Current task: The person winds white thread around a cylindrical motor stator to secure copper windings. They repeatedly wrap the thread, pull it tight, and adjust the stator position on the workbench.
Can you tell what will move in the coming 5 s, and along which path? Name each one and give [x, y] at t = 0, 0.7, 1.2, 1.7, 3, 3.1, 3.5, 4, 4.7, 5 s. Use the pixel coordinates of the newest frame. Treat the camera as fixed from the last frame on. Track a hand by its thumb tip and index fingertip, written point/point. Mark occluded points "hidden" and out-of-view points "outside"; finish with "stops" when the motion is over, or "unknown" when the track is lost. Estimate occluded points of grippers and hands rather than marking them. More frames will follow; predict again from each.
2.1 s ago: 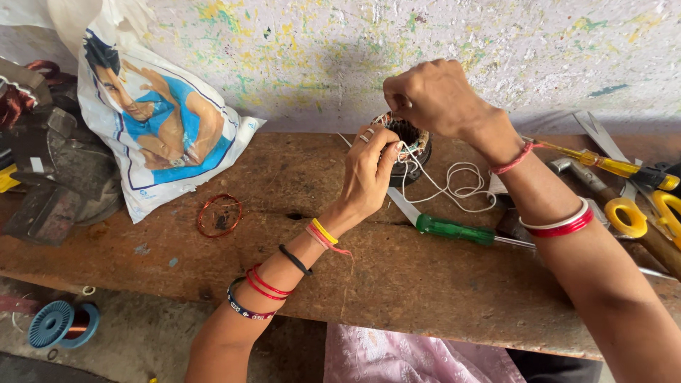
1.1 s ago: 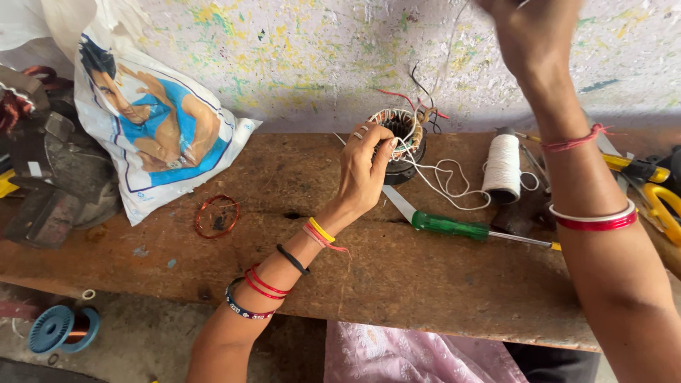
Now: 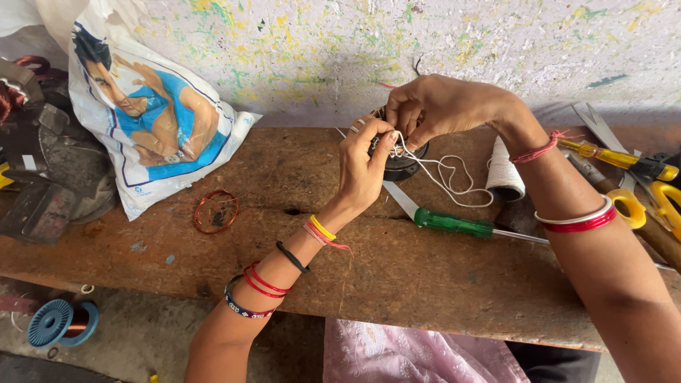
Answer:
white thread: [438, 172] [439, 173] [436, 175] [436, 175] [433, 119] [449, 129] [409, 137] [418, 137] [420, 123] [431, 146]
right hand: [410, 149]/[396, 129] [407, 157]/[389, 129] [403, 137]/[393, 118] [408, 145]/[402, 137] outside [468, 54]/[460, 49] [423, 151]/[430, 132] [412, 121]/[412, 124] [495, 26]/[493, 30] [466, 154]/[452, 127]

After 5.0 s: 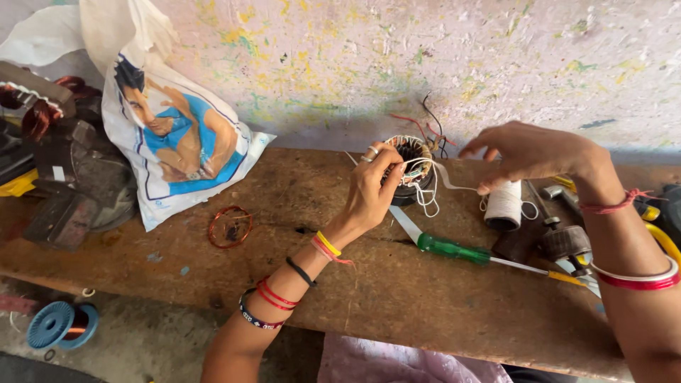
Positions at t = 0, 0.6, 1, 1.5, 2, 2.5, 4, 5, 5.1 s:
white thread: [442, 179] [430, 184] [428, 202] [428, 187] [432, 171] [431, 168] [420, 198] [440, 184] [442, 180]
left hand: [400, 164]/[397, 164] [418, 166]/[412, 168] [417, 169]/[410, 169] [413, 165]/[408, 167] stops
right hand: [473, 187]/[460, 160] [420, 200]/[429, 185] [438, 216]/[446, 218] [445, 181]/[450, 166] [457, 146]/[451, 153] [564, 58]/[552, 75] [421, 206]/[431, 195] [451, 176]/[452, 187] [455, 169]/[449, 174]

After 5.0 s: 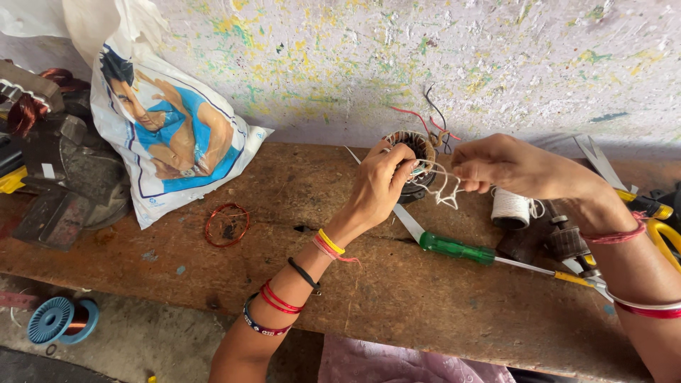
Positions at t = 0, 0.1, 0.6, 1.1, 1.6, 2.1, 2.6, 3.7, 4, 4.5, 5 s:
white thread: [443, 181] [445, 176] [434, 190] [440, 185] [440, 163] [453, 146] [427, 168] [430, 191] [432, 179] [437, 175] [441, 183]
right hand: [454, 172]/[455, 183] [459, 164]/[451, 170] [434, 185]/[438, 177] [443, 175]/[437, 172] [474, 155]/[470, 176] [486, 115]/[489, 112] [419, 198]/[435, 194] [426, 181]/[430, 169] [439, 172]/[436, 178] [445, 171]/[440, 179] [460, 194]/[445, 195]

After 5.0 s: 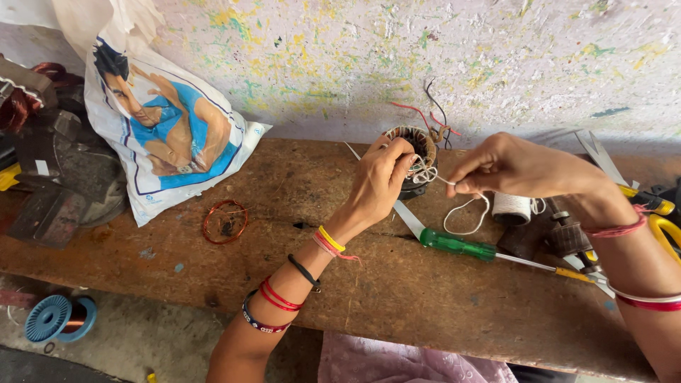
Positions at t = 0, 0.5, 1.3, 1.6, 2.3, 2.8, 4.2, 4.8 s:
white thread: [442, 180] [437, 166] [436, 171] [431, 172] [438, 182] [446, 178] [442, 172] [437, 166]
right hand: [460, 190]/[446, 191] [460, 144]/[448, 142] [453, 146]/[448, 143] [425, 188]/[436, 176] [470, 191]/[460, 194] [460, 200]/[454, 197] [436, 157]/[436, 146] [444, 163]/[439, 176]

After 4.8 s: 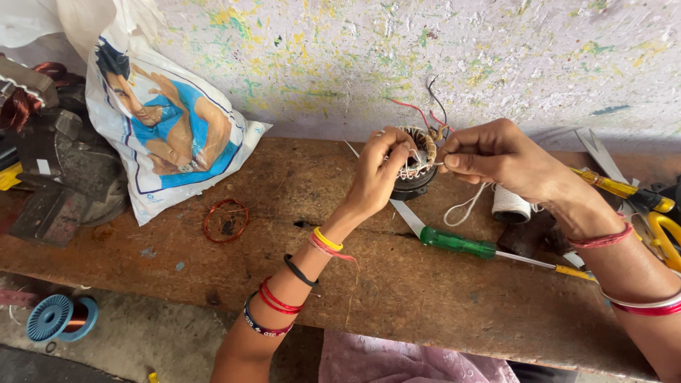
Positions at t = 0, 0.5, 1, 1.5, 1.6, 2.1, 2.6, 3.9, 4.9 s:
white thread: [437, 164] [444, 158] [434, 176] [442, 164] [443, 160] [473, 147] [454, 189] [432, 171] [427, 180]
left hand: [409, 145]/[409, 151] [411, 145]/[410, 145] [402, 149]/[405, 114] [413, 160]/[408, 140] [414, 174]/[412, 149] [425, 182]/[414, 148] [425, 181]/[412, 160] [422, 190]/[414, 165] [422, 185]/[409, 171]
right hand: [444, 161]/[439, 174] [460, 154]/[451, 162] [441, 157]/[430, 166] [460, 141]/[453, 155] [474, 133]/[467, 150] [580, 95]/[559, 112] [462, 163]/[462, 124] [447, 178]/[440, 181] [440, 188]/[436, 183]

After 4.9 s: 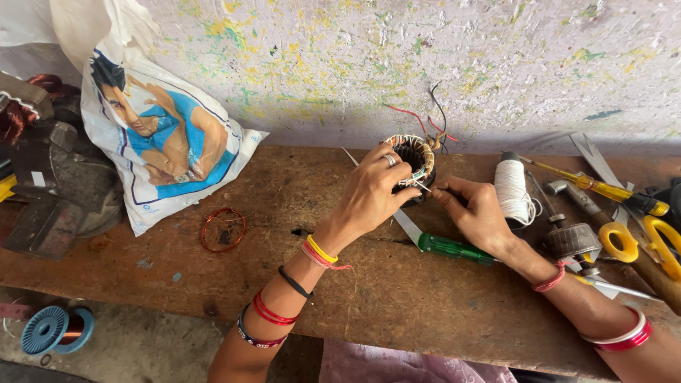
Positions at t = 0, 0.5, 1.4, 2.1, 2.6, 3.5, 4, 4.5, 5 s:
white thread: [424, 187] [424, 188] [414, 199] [448, 221] [442, 171] [376, 141] [476, 151] [453, 202] [469, 162]
left hand: [418, 192]/[406, 179] [420, 187]/[407, 175] [433, 204]/[412, 167] [415, 206]/[406, 175] [414, 177]/[410, 169] [284, 114]/[290, 129] [461, 153]/[467, 150] [556, 237]/[545, 237] [415, 176]/[414, 172]
right hand: [436, 195]/[432, 190] [436, 195]/[432, 190] [417, 230]/[423, 231] [454, 192]/[448, 203] [467, 165]/[460, 180] [460, 172]/[469, 166] [480, 158]/[482, 159] [446, 210]/[440, 193] [495, 146]/[483, 164]

